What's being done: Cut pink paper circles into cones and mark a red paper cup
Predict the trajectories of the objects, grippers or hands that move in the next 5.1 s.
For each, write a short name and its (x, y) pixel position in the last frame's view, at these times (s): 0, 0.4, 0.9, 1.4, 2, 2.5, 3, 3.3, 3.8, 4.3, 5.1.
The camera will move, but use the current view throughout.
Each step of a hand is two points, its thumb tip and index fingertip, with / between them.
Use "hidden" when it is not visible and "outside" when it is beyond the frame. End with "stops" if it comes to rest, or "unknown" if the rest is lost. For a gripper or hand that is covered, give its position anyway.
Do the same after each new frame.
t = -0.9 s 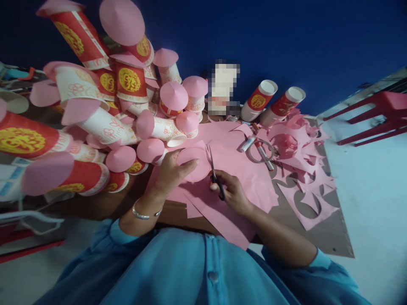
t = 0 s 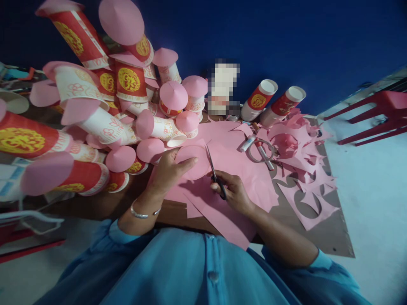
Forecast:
pink paper circle: (191, 161) (191, 160) (189, 159) (188, 157) (186, 155) (185, 153) (188, 156) (186, 155) (186, 154) (186, 154) (189, 156)
left hand: (200, 156)/(193, 150) (199, 155)/(192, 155) (197, 153)/(191, 154) (195, 152)/(190, 154) (193, 150)/(187, 150) (192, 148)/(186, 148) (194, 153)/(188, 151) (192, 151)/(187, 149) (194, 151)/(187, 151) (194, 151)/(188, 150) (197, 154)/(190, 153)

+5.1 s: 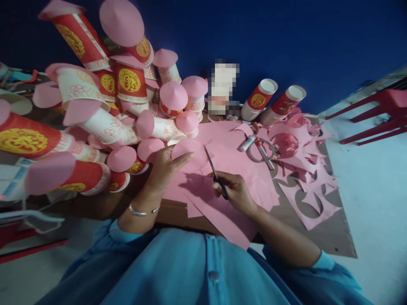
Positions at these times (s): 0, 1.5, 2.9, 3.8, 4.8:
black-handled scissors: (215, 175) (215, 174) (216, 175) (216, 174) (227, 162)
left hand: (197, 154)/(189, 153) (192, 150)/(188, 149) (196, 152)/(190, 151) (195, 150)/(191, 150) (191, 150)/(190, 144)
right hand: (210, 184)/(207, 179) (210, 185)/(207, 180) (211, 183)/(207, 179) (211, 183)/(208, 179) (221, 169)/(228, 159)

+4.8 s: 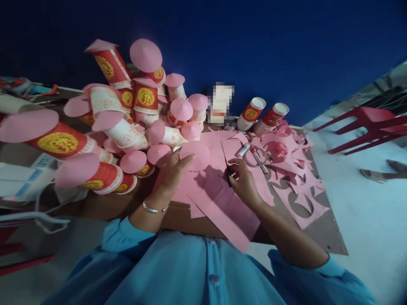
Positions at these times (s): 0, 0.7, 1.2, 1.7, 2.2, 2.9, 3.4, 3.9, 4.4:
black-handled scissors: (227, 166) (237, 173) (241, 171) (241, 171) (241, 171) (241, 171) (241, 171) (240, 165) (242, 166)
pink paper circle: (195, 156) (197, 156) (196, 154) (197, 155) (196, 154) (197, 155) (196, 154) (196, 154) (205, 162)
large pink paper sheet: (230, 201) (230, 201) (230, 201) (230, 201) (230, 201) (233, 202) (241, 194) stops
left hand: (196, 154)/(195, 149) (199, 155)/(197, 148) (197, 154)/(194, 150) (200, 155)/(196, 152) (199, 154)/(196, 149) (199, 154)/(196, 152) (198, 154)/(195, 149) (198, 154)/(194, 149) (200, 162)/(205, 160)
right hand: (222, 171)/(227, 163) (246, 181)/(242, 175) (206, 165)/(208, 161) (234, 169)/(234, 168) (204, 168)/(204, 163) (232, 216)/(225, 197) (244, 190)/(236, 186) (248, 167)/(246, 166) (255, 169)/(246, 165)

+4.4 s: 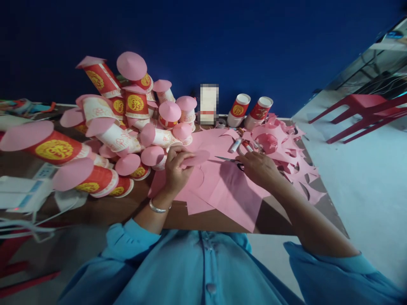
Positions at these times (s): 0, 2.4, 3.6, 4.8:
black-handled scissors: (235, 161) (222, 164) (216, 165) (215, 165)
right hand: (246, 162)/(238, 160) (220, 174)/(215, 165) (217, 175)/(211, 168) (220, 175)/(210, 168)

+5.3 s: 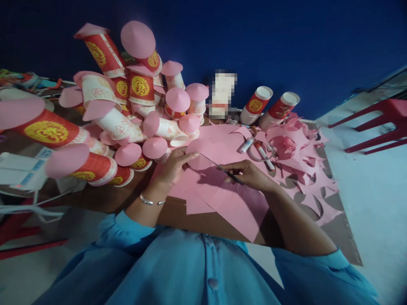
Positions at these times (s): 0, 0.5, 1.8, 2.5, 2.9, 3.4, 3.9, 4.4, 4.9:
black-handled scissors: (223, 169) (225, 171) (255, 179) stops
pink paper circle: (200, 153) (199, 152) (207, 169) (199, 167) hidden hidden hidden hidden hidden
white and blue glue stick: (246, 146) (246, 146) (246, 146) (244, 144) (221, 153) (213, 161) (217, 164) (210, 157) (239, 143)
left hand: (201, 152)/(202, 153) (197, 151)/(199, 151) (208, 167)/(203, 166) (202, 160)/(196, 158) (214, 165)/(214, 153) (216, 170)/(212, 168) (216, 173)/(214, 170) (212, 165)/(207, 159) (191, 149)/(189, 153)
right hand: (223, 181)/(214, 170) (225, 177)/(217, 169) (255, 168)/(248, 161) (245, 147)/(248, 140) (221, 158)/(217, 151) (213, 162)/(209, 158) (219, 161)/(214, 160) (207, 171)/(207, 163) (245, 148)/(240, 148)

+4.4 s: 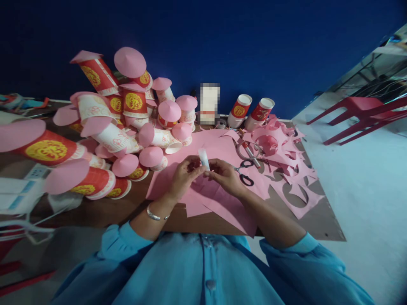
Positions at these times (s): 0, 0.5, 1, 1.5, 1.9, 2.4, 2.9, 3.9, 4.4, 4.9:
white and blue glue stick: (204, 159) (227, 145) (203, 164) (204, 168) (204, 168) (202, 168) (207, 160) (233, 144) (215, 159) (223, 158)
left hand: (207, 167)/(201, 162) (187, 154)/(185, 158) (207, 166)/(201, 163) (209, 170)/(204, 166) (209, 170)/(203, 166) (209, 171)/(202, 168) (207, 172)/(199, 157) (222, 156)/(225, 149) (216, 161)/(214, 158) (204, 170)/(206, 167)
right hand: (203, 173)/(202, 166) (233, 148)/(229, 150) (211, 168)/(212, 167) (216, 159)/(213, 177) (217, 160)/(212, 175) (213, 168)/(207, 173) (217, 161)/(211, 163) (241, 143)/(239, 146) (225, 155)/(226, 159) (223, 155)/(225, 153)

